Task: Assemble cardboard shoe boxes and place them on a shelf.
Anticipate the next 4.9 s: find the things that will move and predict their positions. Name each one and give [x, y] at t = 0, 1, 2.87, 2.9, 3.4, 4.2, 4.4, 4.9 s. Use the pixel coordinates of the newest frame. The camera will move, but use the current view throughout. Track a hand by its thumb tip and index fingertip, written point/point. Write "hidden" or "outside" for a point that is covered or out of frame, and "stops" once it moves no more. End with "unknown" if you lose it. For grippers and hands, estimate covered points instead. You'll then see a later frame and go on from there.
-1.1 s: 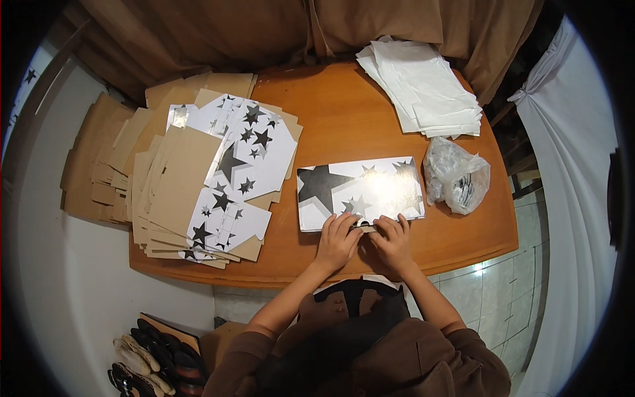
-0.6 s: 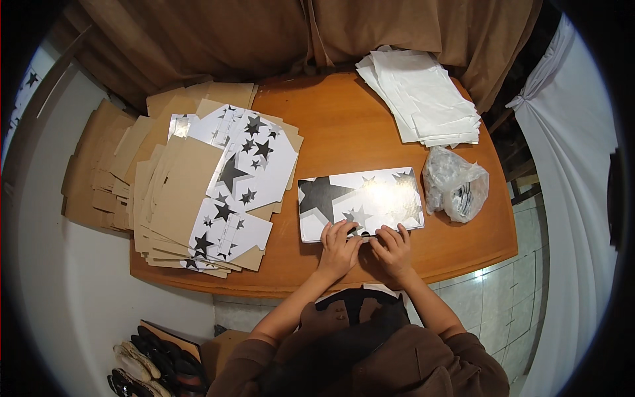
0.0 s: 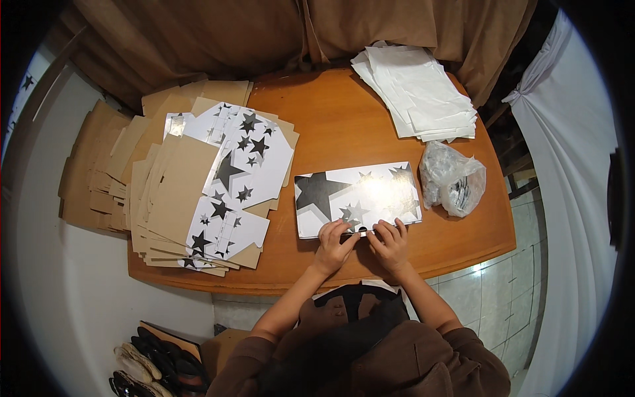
white shoe box with black stars: [357, 199] [357, 199] [369, 179] [369, 179] [365, 177] [399, 181] [390, 182] [226, 191]
left hand: [353, 241]/[358, 234] [356, 234]/[353, 225] [347, 229]/[343, 201] [351, 236]/[345, 205] [358, 240]/[330, 207] [377, 228]/[379, 183] [376, 229]/[379, 188] [268, 258]/[228, 234]
right hand: [372, 240]/[369, 234] [373, 237]/[370, 232] [402, 210]/[406, 189] [400, 216]/[406, 190] [392, 229]/[402, 196] [414, 215]/[436, 178] [409, 200]/[398, 183] [304, 205]/[267, 207]

